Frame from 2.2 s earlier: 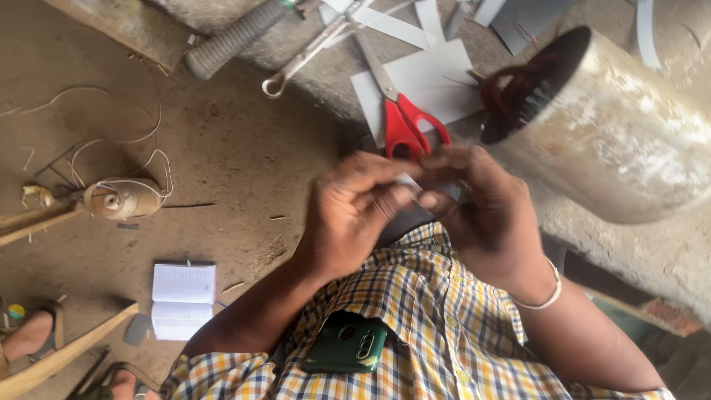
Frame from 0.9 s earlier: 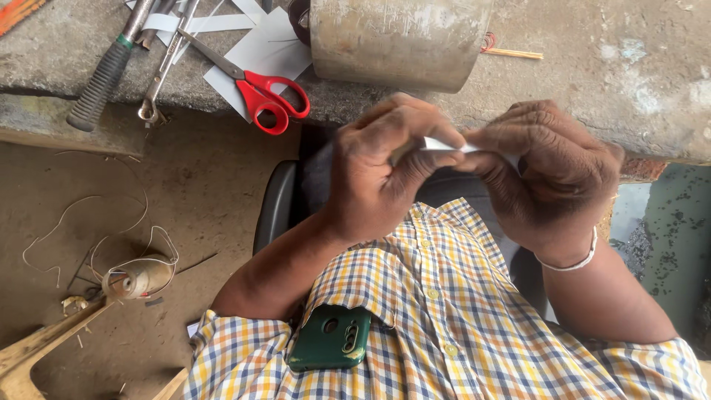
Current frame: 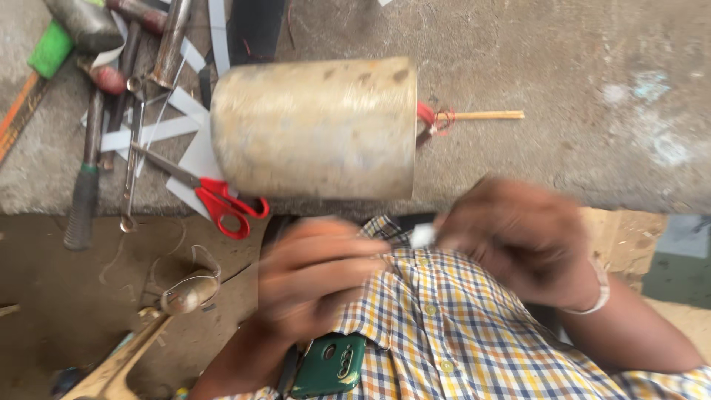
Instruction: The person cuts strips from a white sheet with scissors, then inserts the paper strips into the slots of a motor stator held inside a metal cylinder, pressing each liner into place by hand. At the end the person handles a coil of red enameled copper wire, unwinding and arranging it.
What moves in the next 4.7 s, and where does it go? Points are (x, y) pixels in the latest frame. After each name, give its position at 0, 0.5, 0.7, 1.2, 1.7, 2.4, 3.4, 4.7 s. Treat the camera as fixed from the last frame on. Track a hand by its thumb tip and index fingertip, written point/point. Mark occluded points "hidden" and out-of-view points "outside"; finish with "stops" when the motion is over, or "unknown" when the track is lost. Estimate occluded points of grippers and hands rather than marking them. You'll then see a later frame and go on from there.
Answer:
metal cylinder with motor stator: (315, 130) (302, 156) (299, 164) (299, 166) (303, 173) (302, 170) (313, 140) (326, 125)
left hand: (356, 278)/(362, 269) (238, 177)/(219, 136) (246, 196)/(227, 160) (240, 193)/(225, 159) (261, 213)/(237, 159) (265, 210)/(235, 156) (254, 166)/(245, 121) (245, 147)/(247, 123)
right hand: (454, 236)/(449, 236) (389, 188)/(380, 166) (383, 193)/(366, 172) (390, 181)/(372, 174) (405, 191)/(401, 179) (389, 189)/(370, 178) (429, 159)/(412, 109) (428, 142)/(423, 126)

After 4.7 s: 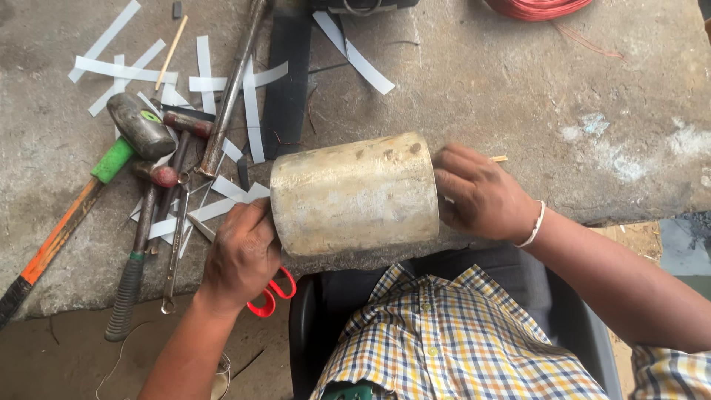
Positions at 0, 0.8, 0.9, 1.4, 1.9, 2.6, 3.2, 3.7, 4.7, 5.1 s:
metal cylinder with motor stator: (354, 194) (363, 201) (362, 198) (347, 202) (376, 232) (447, 201) (498, 200) (490, 199) (461, 198) (518, 180)
left hand: (286, 223)/(289, 202) (271, 224)/(280, 199) (278, 216)/(276, 195) (317, 261)/(304, 246) (314, 268)/(314, 261) (308, 244)/(298, 219) (381, 231)/(367, 206) (374, 214)/(363, 187) (398, 288)/(392, 265) (309, 231)/(312, 209)
right hand: (440, 196)/(435, 183) (432, 210)/(409, 188) (428, 206)/(411, 181) (408, 259)/(425, 244) (444, 267)/(481, 276) (531, 188)/(517, 170) (531, 177)/(526, 139) (527, 176)/(537, 141) (589, 228)/(587, 258) (625, 224)/(604, 219)

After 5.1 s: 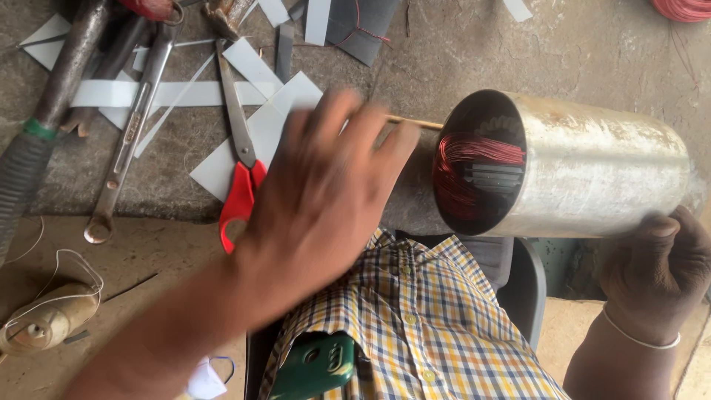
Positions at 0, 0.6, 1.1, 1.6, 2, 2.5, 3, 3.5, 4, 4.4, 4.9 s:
metal cylinder with motor stator: (563, 164) (562, 165) (579, 180) (584, 193) (589, 173) (592, 177) (595, 198) (593, 193) (595, 195) (595, 196) (596, 188)
left hand: (384, 159)/(395, 131) (421, 144)/(398, 152) (462, 185)/(465, 152) (463, 178)/(474, 153) (471, 160)/(490, 126) (477, 159)/(481, 108) (472, 179)/(478, 130) (486, 167)/(482, 127) (494, 173)/(487, 124) (484, 175)/(486, 125) (491, 171)/(489, 133)
right hand: (664, 233)/(626, 221) (658, 239)/(633, 219) (599, 170)/(616, 145) (593, 186)/(612, 157) (592, 173)/(611, 140) (591, 175)/(609, 139) (596, 196)/(611, 157) (597, 202)/(612, 160) (604, 210)/(617, 163) (608, 217)/(618, 169) (613, 216)/(621, 163)

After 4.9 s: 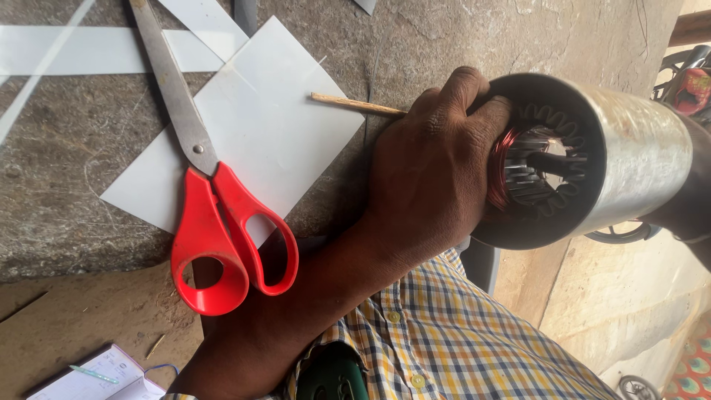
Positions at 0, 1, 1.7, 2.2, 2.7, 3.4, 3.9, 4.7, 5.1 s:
left hand: (498, 149)/(499, 105) (500, 148)/(498, 78) (515, 140)/(527, 96) (494, 132)/(501, 92) (476, 144)/(492, 88) (495, 143)/(494, 97) (511, 145)/(496, 94) (495, 143)/(490, 84) (494, 148)/(489, 73)
right hand: (572, 180)/(583, 129) (577, 189)/(586, 133) (575, 184)/(593, 127) (560, 191)/(576, 135) (541, 179)/(560, 126) (573, 168)/(590, 118) (572, 169)/(589, 121) (534, 175)/(550, 131) (538, 172)/(550, 130)

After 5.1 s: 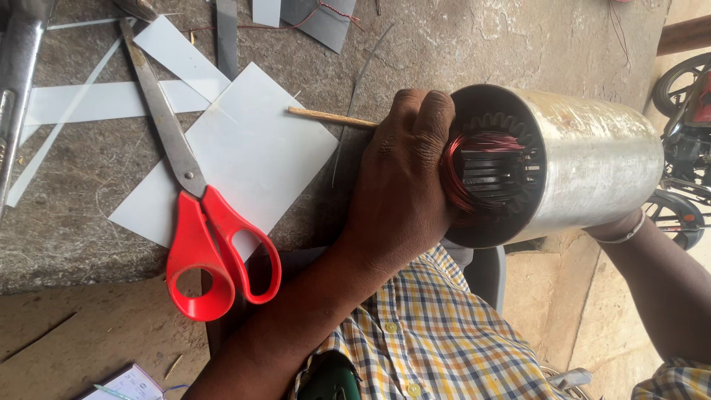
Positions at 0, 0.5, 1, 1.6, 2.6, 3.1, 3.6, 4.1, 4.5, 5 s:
metal cylinder with motor stator: (552, 164) (549, 161) (549, 164) (557, 167) (564, 179) (546, 173) (545, 171) stops
left hand: (470, 162)/(449, 96) (445, 136)/(453, 100) (452, 142)/(452, 112) (474, 153)/(468, 107) (479, 161)/(468, 117) (482, 159)/(469, 116) (470, 152)/(467, 110) (472, 164)/(468, 120) (486, 163)/(482, 108) (485, 155)/(476, 116)
right hand: (532, 183)/(539, 142) (562, 201)/(559, 170) (565, 201)/(562, 166) (558, 201)/(563, 158) (582, 211)/(591, 149) unknown

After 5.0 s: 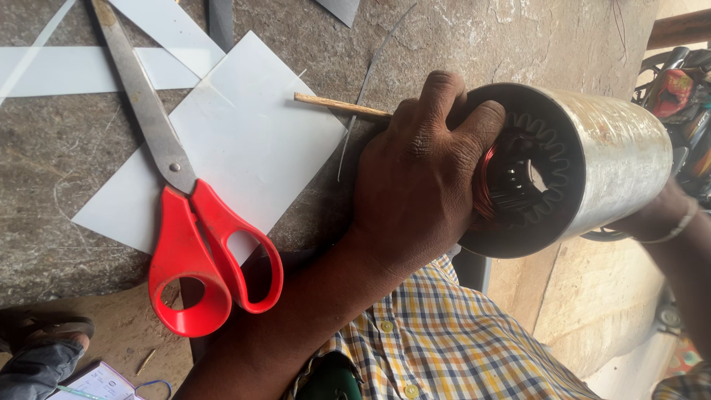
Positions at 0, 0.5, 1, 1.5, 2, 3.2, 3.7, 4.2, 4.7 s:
metal cylinder with motor stator: (565, 168) (564, 169) (566, 168) (564, 170) (563, 169) (563, 170) (558, 169) (554, 167) (551, 160)
left hand: (496, 150)/(489, 108) (486, 161)/(481, 106) (471, 146)/(474, 114) (480, 155)/(484, 106) (474, 143)/(476, 105) (480, 148)/(487, 103) (470, 153)/(473, 116) (459, 150)/(469, 115) (454, 144)/(473, 113)

